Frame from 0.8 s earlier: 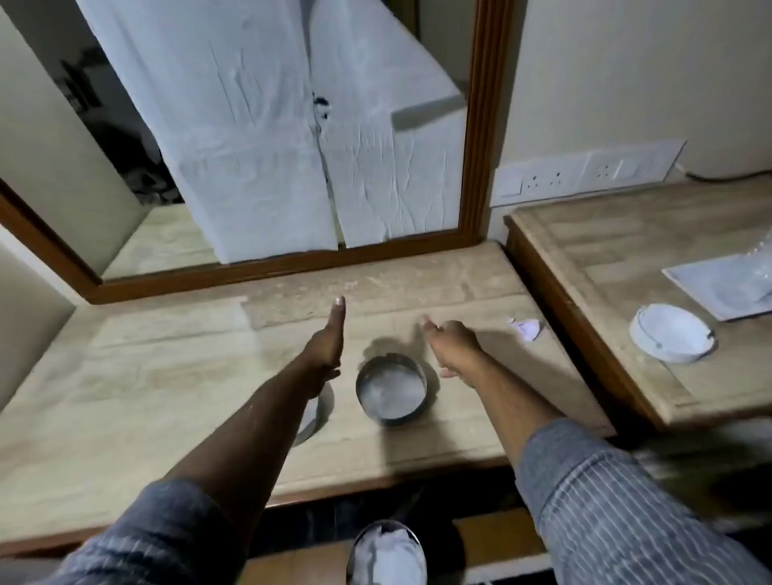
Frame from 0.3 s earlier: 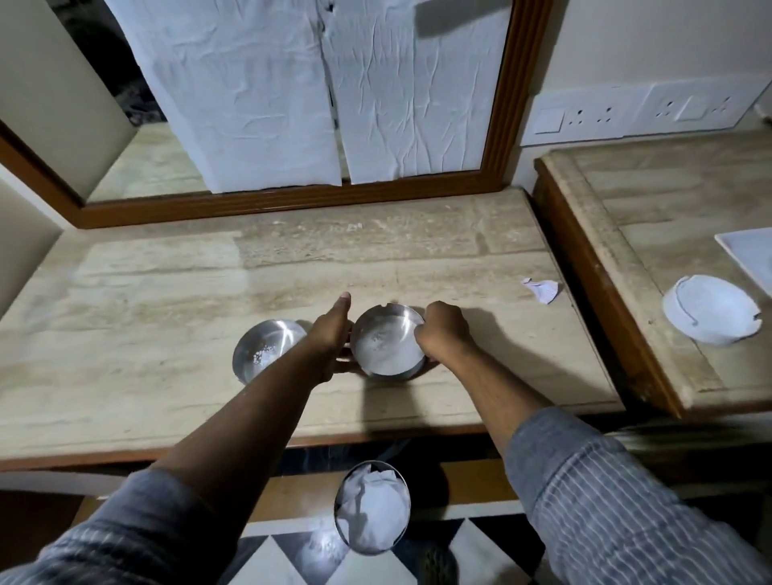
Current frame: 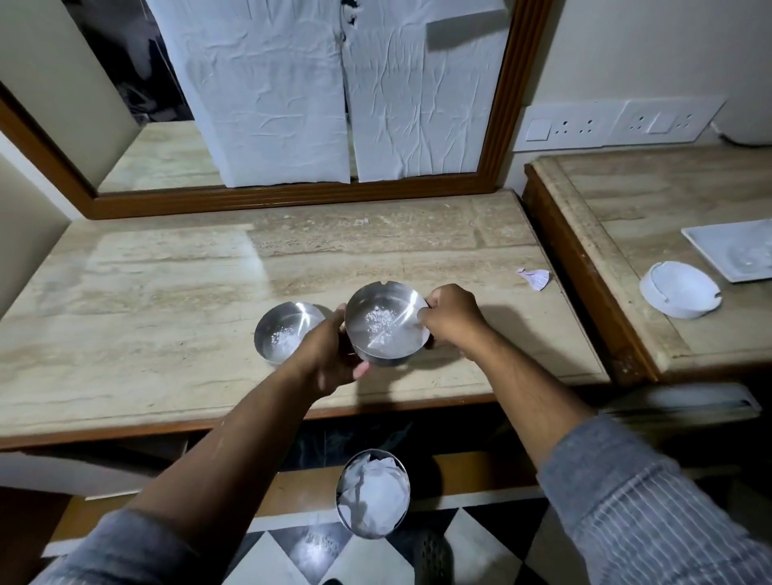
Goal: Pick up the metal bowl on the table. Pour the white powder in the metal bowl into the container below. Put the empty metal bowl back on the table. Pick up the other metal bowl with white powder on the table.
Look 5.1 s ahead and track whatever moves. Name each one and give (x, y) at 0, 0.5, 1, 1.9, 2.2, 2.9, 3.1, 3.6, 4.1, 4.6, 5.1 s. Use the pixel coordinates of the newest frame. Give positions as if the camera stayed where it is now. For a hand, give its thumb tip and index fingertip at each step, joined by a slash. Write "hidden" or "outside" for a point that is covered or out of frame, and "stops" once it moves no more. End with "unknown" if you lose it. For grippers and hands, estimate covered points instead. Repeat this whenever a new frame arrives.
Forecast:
round steel bowl: (387, 322) (339, 452) (368, 494) (375, 487) (379, 492) (370, 512) (360, 522) (385, 361) (406, 323) stops
left hand: (352, 307)/(373, 329) (308, 418)/(378, 450) (375, 530)/(366, 470) (379, 513)/(370, 456) (384, 516)/(372, 461) (337, 514)/(352, 501) (312, 538)/(333, 524) (336, 383)/(351, 373) (372, 334)/(391, 323) (272, 303)/(269, 301) (264, 329)/(275, 334)
right hand: (432, 318)/(435, 317) (384, 432)/(396, 447) (388, 469)/(396, 434) (364, 549)/(377, 481) (380, 566)/(375, 499) (396, 514)/(383, 510) (396, 519)/(389, 536) (430, 362)/(423, 374) (442, 320)/(437, 322) (331, 304)/(348, 303) (324, 333)/(329, 329)

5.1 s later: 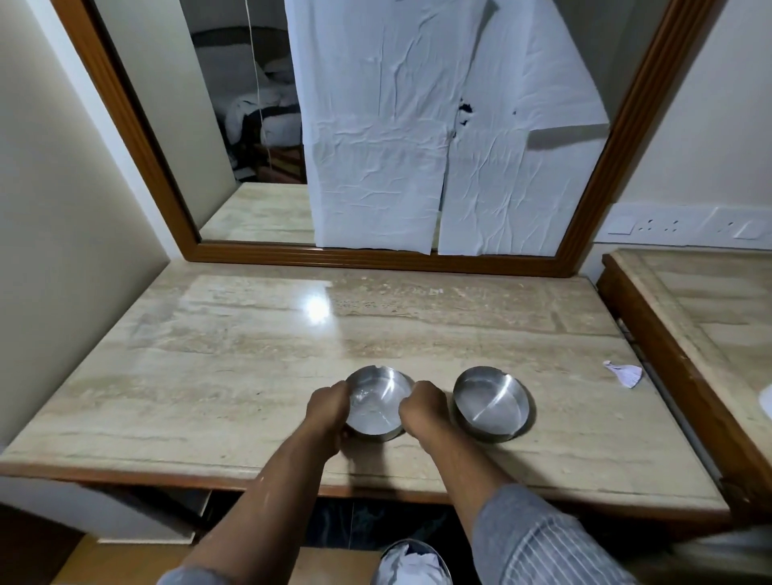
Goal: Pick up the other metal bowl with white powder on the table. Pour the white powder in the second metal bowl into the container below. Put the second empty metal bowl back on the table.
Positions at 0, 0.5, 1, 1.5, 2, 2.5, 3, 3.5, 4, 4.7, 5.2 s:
round steel bowl: (378, 402) (395, 401) (397, 558) (418, 581) (418, 583) outside outside outside outside (399, 409) (400, 393)
left hand: (353, 392)/(361, 399) (337, 382)/(350, 399) (363, 517)/(432, 580) (412, 552)/(431, 567) outside/(415, 547) outside/(418, 556) outside/(415, 560) outside outside (357, 428)/(374, 417) (368, 411)/(384, 403)
right hand: (409, 404)/(409, 400) (442, 417)/(427, 402) outside (460, 581)/outside outside/(460, 549) outside/(440, 572) outside outside outside (444, 433)/(431, 423) (423, 413)/(425, 387)

